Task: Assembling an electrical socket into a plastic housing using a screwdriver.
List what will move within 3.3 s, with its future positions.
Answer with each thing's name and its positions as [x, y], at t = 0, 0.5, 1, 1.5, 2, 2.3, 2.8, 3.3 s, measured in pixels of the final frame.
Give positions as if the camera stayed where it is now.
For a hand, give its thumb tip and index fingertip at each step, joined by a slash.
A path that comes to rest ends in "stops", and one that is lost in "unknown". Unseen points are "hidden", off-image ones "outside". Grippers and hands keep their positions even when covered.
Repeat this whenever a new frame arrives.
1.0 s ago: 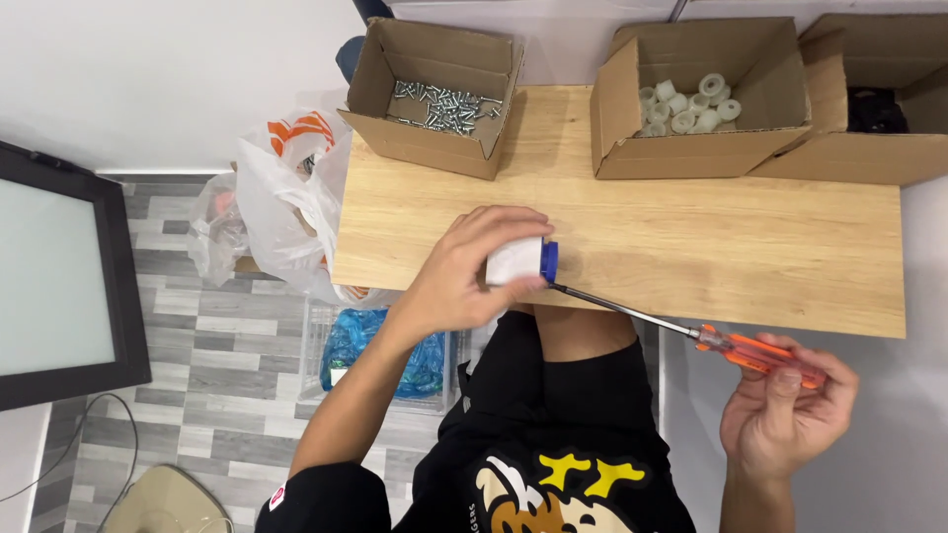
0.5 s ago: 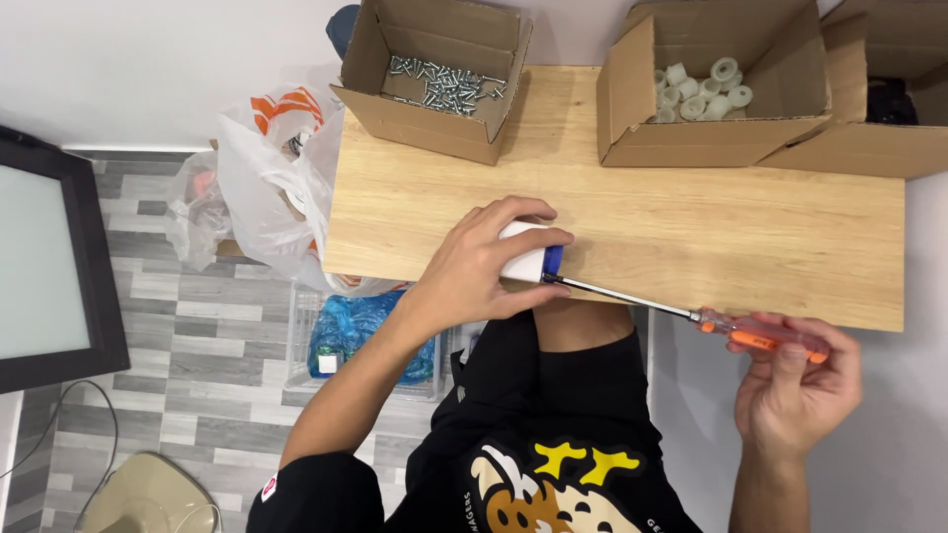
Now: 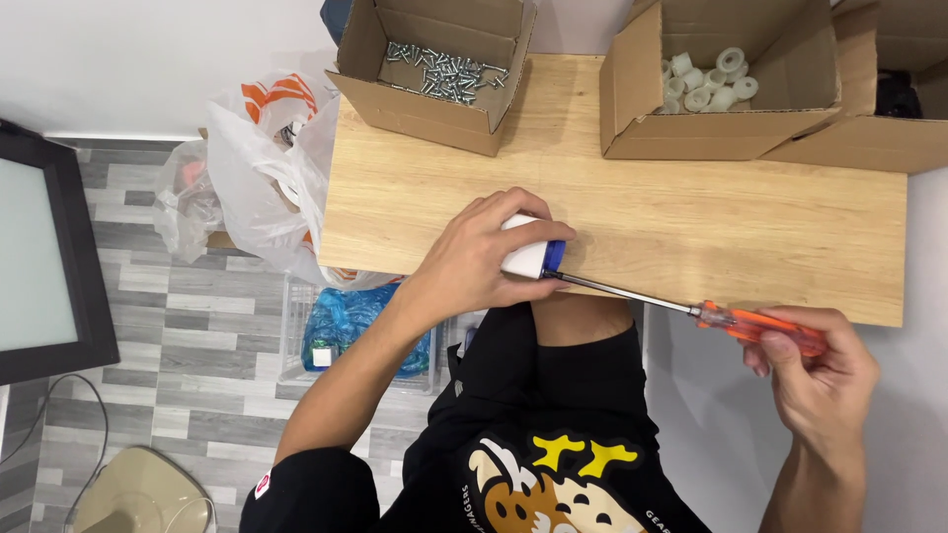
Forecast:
right hand: [768, 330]/[769, 320] [764, 333]/[747, 303] [749, 340]/[770, 316] [775, 306]/[735, 317] [749, 346]/[765, 318] [763, 311]/[734, 307] [780, 317]/[751, 286] [757, 344]/[784, 339]

